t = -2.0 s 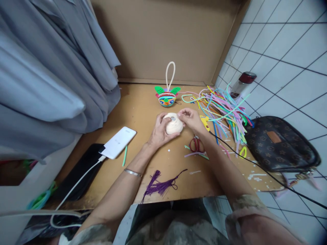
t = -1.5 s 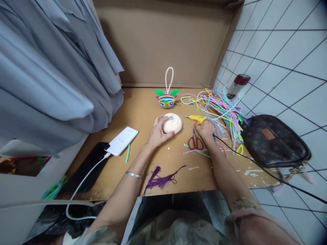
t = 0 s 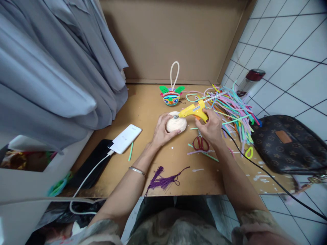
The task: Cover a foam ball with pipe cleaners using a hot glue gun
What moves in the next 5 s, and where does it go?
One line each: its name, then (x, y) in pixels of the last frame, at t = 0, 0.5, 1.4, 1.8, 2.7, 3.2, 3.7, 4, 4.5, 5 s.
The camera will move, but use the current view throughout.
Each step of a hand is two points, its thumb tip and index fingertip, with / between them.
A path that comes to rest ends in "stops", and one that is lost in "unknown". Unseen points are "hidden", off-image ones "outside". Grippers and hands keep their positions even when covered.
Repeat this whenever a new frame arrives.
yellow hot glue gun: (196, 110) (195, 110) (209, 113) (206, 118) (211, 120) stops
right hand: (196, 119)/(198, 113) (197, 119)/(198, 113) (207, 118)/(211, 118) (206, 120)/(207, 116) (183, 128)/(177, 128) (183, 128)/(176, 127) (185, 130)/(179, 127) (187, 130)/(185, 123) (185, 126)/(178, 123) (188, 123)/(190, 115)

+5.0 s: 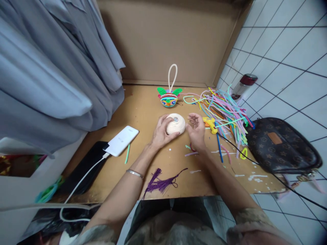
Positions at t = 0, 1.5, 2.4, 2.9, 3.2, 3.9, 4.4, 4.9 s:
bunch of colourful pipe cleaners: (226, 112) (226, 112) (229, 96) (224, 105) (221, 109) stops
right hand: (186, 125)/(188, 117) (228, 108)/(233, 112) (229, 101)/(226, 96) unknown

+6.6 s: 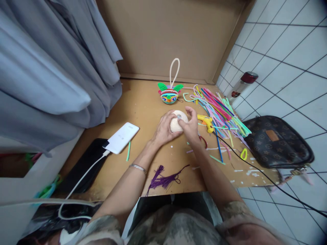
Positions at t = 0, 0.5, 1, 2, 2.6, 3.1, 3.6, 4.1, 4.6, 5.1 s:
right hand: (180, 119)/(186, 109) (195, 112)/(189, 117) (184, 116)/(184, 115) (182, 116)/(178, 113) (180, 117)/(174, 113) (181, 117)/(176, 112) (181, 117)/(176, 115) (181, 121)/(174, 118) (178, 121)/(174, 117) (200, 113)/(200, 116)

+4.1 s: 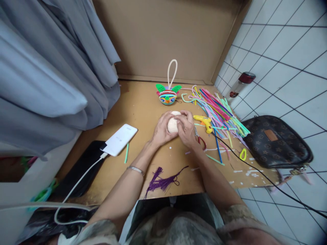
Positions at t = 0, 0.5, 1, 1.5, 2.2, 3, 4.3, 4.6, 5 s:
left hand: (178, 131)/(174, 117) (178, 130)/(174, 118) (178, 132)/(173, 117) (176, 131)/(170, 117) (178, 133)/(175, 119) (170, 119)/(172, 121) (172, 119)/(166, 114) (171, 119)/(166, 114) (171, 118)/(171, 118)
right hand: (179, 122)/(172, 119) (177, 122)/(172, 118) (198, 114)/(199, 116) (200, 121)/(202, 117) (178, 120)/(182, 116) (175, 116)/(182, 112) (175, 116)/(177, 112) (174, 115)/(174, 114) (175, 114)/(174, 114)

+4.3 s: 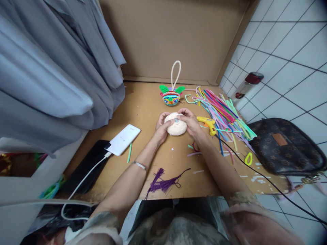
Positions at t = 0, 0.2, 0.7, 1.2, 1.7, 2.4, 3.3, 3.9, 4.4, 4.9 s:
left hand: (174, 121)/(169, 115) (174, 120)/(169, 116) (174, 119)/(174, 119) (175, 119)/(175, 118) (175, 117)/(174, 116) (175, 119)/(175, 116) (174, 119)/(173, 110) stops

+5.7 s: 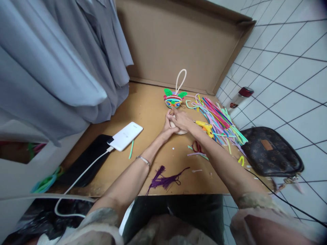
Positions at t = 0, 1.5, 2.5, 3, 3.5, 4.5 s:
left hand: (181, 128)/(173, 110) (188, 128)/(171, 107) (187, 128)/(170, 108) (176, 123)/(169, 109) unknown
right hand: (165, 116)/(169, 109) (167, 110)/(169, 101) (175, 100)/(176, 97) (172, 112)/(175, 116) (174, 113)/(176, 116) (187, 113)/(182, 111)

